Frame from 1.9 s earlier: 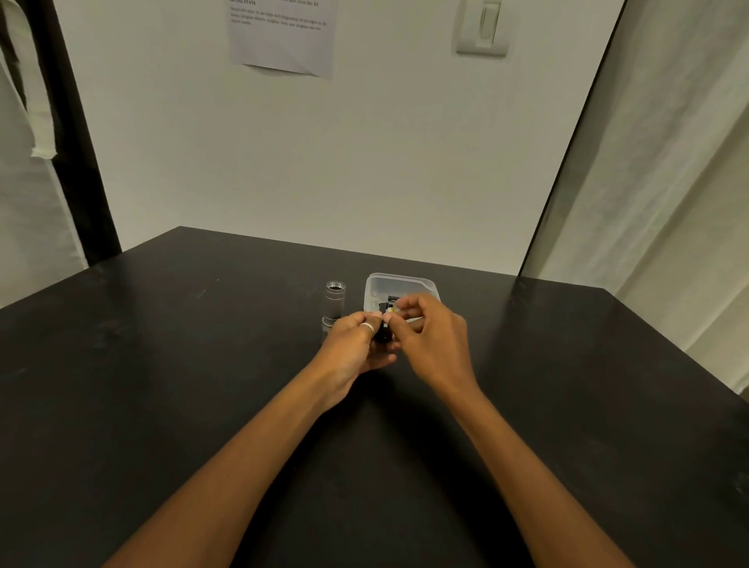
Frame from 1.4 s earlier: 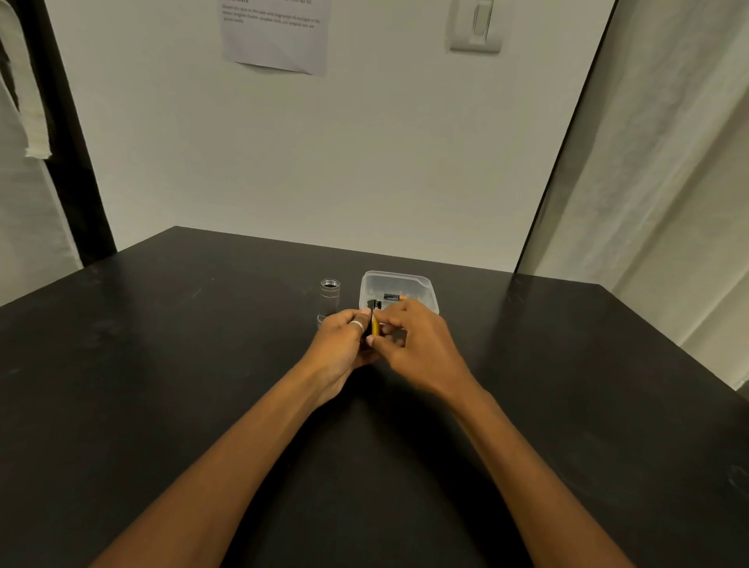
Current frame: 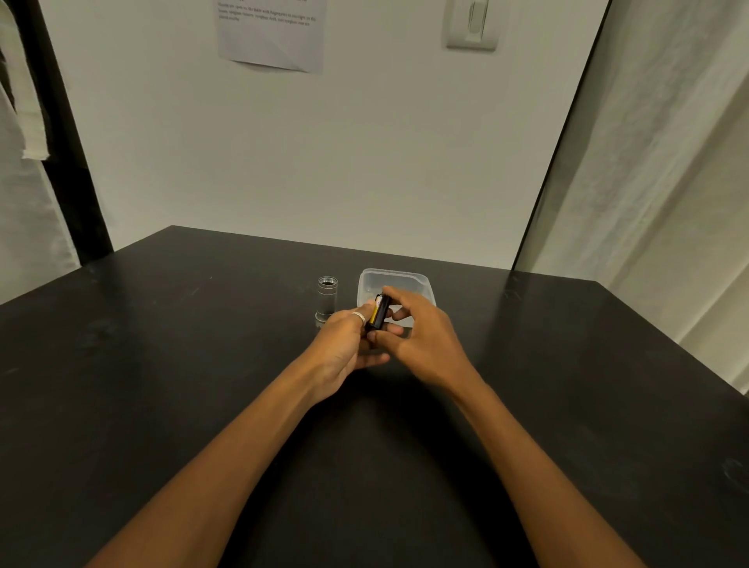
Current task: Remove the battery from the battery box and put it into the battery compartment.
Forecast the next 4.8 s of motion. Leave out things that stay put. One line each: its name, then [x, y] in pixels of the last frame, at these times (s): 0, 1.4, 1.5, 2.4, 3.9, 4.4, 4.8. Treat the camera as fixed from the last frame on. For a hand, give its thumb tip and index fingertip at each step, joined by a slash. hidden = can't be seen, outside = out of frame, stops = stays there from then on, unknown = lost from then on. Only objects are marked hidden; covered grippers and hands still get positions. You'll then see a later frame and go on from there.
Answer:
black and copper battery: hidden [389, 281] [387, 262] [391, 302] [377, 300] [376, 303] hidden
left hand: [371, 301]/[399, 313] [358, 298]/[381, 307] [357, 299]/[382, 307] [365, 303]/[386, 306] stops
right hand: [377, 332]/[384, 286] [396, 285]/[390, 280] [394, 270]/[384, 260] [393, 305]/[384, 289] [368, 318]/[386, 270] [365, 321]/[375, 292] [384, 300]/[392, 276]

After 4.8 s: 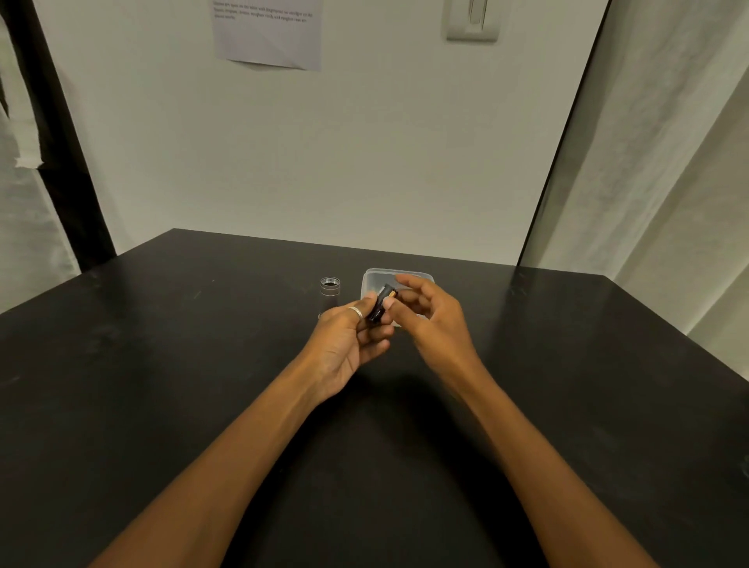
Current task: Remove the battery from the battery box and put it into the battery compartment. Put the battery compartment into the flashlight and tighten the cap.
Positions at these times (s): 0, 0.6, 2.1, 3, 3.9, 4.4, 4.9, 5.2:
black battery compartment: [380, 305] [394, 302] [421, 278] [403, 296] [392, 290] [382, 291] hidden hidden
gray metal flashlight: [330, 300] [330, 300] [346, 293] [361, 303] [365, 306] [360, 303] [363, 306] [366, 307]
silver flashlight tail cap: [429, 345] [429, 345] [429, 345] [429, 345] [429, 345] [429, 345] [428, 338] [432, 298]
left hand: [376, 294]/[393, 303] [385, 305]/[380, 288] [345, 306]/[341, 282] [358, 318]/[363, 287] [371, 317]/[371, 294] [364, 315]/[364, 293] [366, 317]/[366, 295] [368, 321]/[368, 297]
right hand: [388, 300]/[395, 275] [398, 309]/[399, 292] [434, 277]/[424, 277] [418, 291]/[415, 285] [390, 301]/[413, 256] [427, 308]/[425, 303] [418, 340]/[414, 326] [430, 297]/[435, 281]

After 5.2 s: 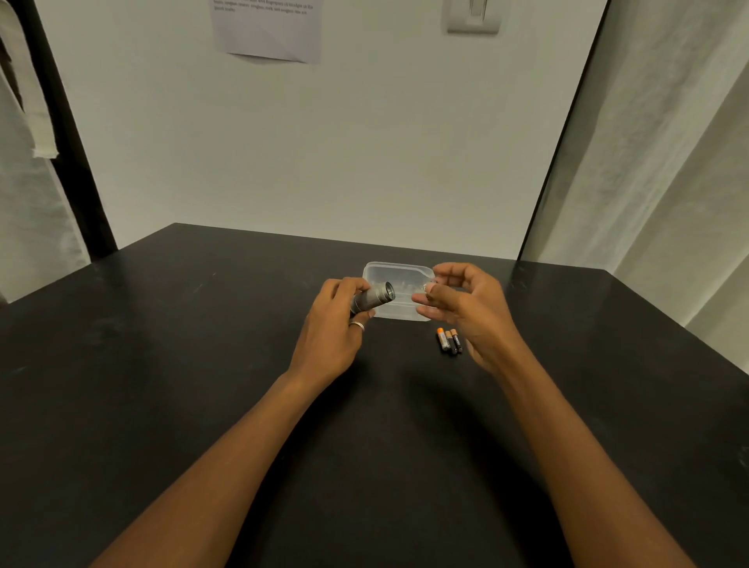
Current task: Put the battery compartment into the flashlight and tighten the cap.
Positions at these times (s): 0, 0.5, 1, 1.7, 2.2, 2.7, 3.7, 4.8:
silver flashlight tail cap: [432, 290] [420, 288] [401, 296] [399, 304] stops
right hand: [430, 289]/[435, 273] [412, 295]/[413, 273] [400, 312]/[400, 287] [399, 312]/[398, 292] [404, 291]/[404, 310] [408, 285]/[405, 328] [398, 304]/[401, 305] [399, 301]/[402, 308]

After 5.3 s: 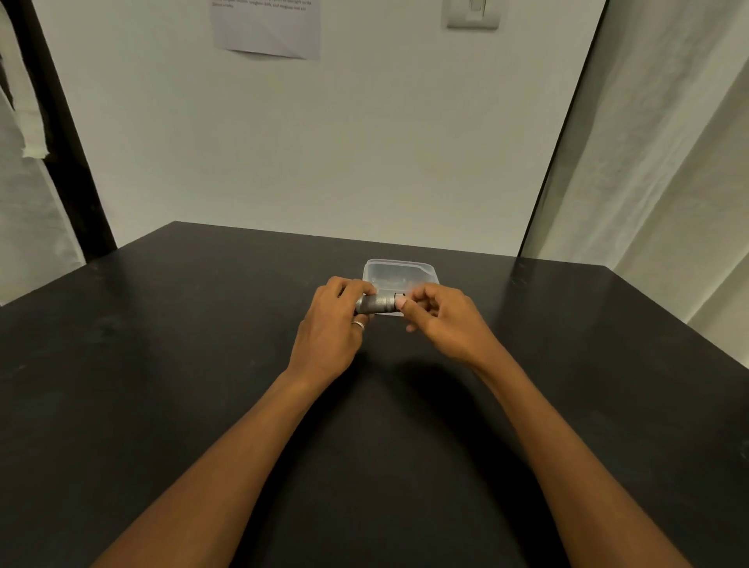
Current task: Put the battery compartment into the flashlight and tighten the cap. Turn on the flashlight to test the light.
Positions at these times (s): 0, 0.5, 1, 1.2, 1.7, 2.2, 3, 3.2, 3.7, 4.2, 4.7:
gray metal flashlight: [370, 305] [374, 306] [373, 307] [372, 306] [372, 308] [373, 307] [372, 308] [371, 301] [372, 299] [356, 290] [346, 301]
silver flashlight tail cap: [400, 302] [405, 305] [403, 306] [402, 304] [402, 307] [403, 307] [400, 306] [399, 294] [394, 298] [378, 312] [346, 330]
left hand: [364, 317]/[371, 293] [369, 319]/[376, 295] [368, 319]/[375, 295] [368, 319]/[375, 296] [367, 320]/[376, 297] [369, 319]/[376, 297] [369, 319]/[375, 297] [371, 312]/[373, 291] [358, 317]/[377, 283] [336, 293]/[349, 287] [343, 278]/[356, 291]
right hand: [400, 299]/[403, 304] [405, 289]/[408, 315] [404, 290]/[406, 315] [398, 308]/[404, 298] [397, 310]/[404, 306] [398, 303]/[404, 307] [399, 300]/[404, 308] [409, 282]/[400, 295] [394, 301]/[380, 280] [382, 318]/[365, 294] [352, 339]/[336, 312]

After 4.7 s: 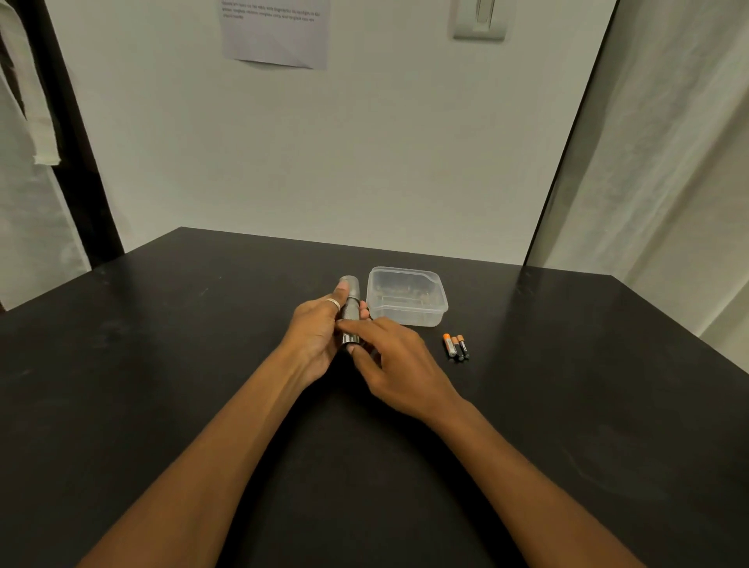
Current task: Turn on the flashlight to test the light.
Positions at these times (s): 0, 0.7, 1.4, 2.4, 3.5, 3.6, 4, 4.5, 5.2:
gray metal flashlight: [350, 309] [351, 310] [352, 319] [352, 317] [351, 324] [352, 320] [371, 303] [366, 302] [365, 302]
silver flashlight tail cap: [350, 338] [351, 339] [351, 340] [348, 343] [350, 342] [356, 333] [388, 303] [386, 307] [381, 309]
left hand: [348, 285]/[360, 299] [350, 283]/[365, 301] [350, 285]/[363, 311] [354, 287]/[362, 314] [355, 293]/[360, 307] [354, 283]/[363, 303] [334, 286]/[353, 302] [309, 269]/[356, 288] [348, 274]/[362, 293]
right hand: [356, 348]/[340, 320] [351, 349]/[340, 323] [350, 345]/[347, 307] [346, 348]/[349, 309] [345, 350]/[346, 298] [350, 339]/[347, 298] [374, 308]/[371, 298] [371, 317]/[372, 290] [371, 321]/[368, 289]

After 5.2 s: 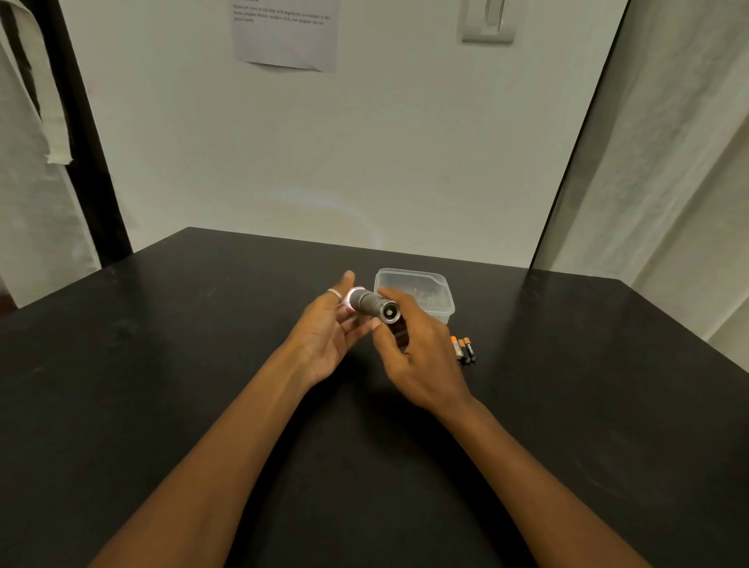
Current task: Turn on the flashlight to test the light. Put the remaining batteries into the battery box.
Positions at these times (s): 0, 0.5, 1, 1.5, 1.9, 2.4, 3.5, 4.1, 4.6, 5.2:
gray metal flashlight: [373, 305] [359, 315] [364, 317] [387, 305] [392, 299] [340, 260] [309, 254] stops
silver flashlight tail cap: [390, 312] [369, 331] [374, 332] [410, 298] [406, 283] [348, 237] [310, 230] stops
left hand: [356, 276]/[370, 295] [351, 294]/[357, 289] [355, 294]/[360, 290] [359, 289]/[366, 287] [382, 331]/[382, 300] [329, 281]/[330, 266] [298, 285]/[283, 262] [400, 324]/[385, 283] [398, 321]/[391, 295] [398, 320]/[391, 296]
right hand: [379, 323]/[376, 292] [373, 330]/[367, 289] [376, 332]/[367, 301] [393, 301]/[392, 299] [384, 303]/[391, 293] [333, 274]/[332, 259] [319, 254]/[342, 243] [463, 333]/[449, 329] [463, 358]/[442, 348] [454, 357]/[435, 341]

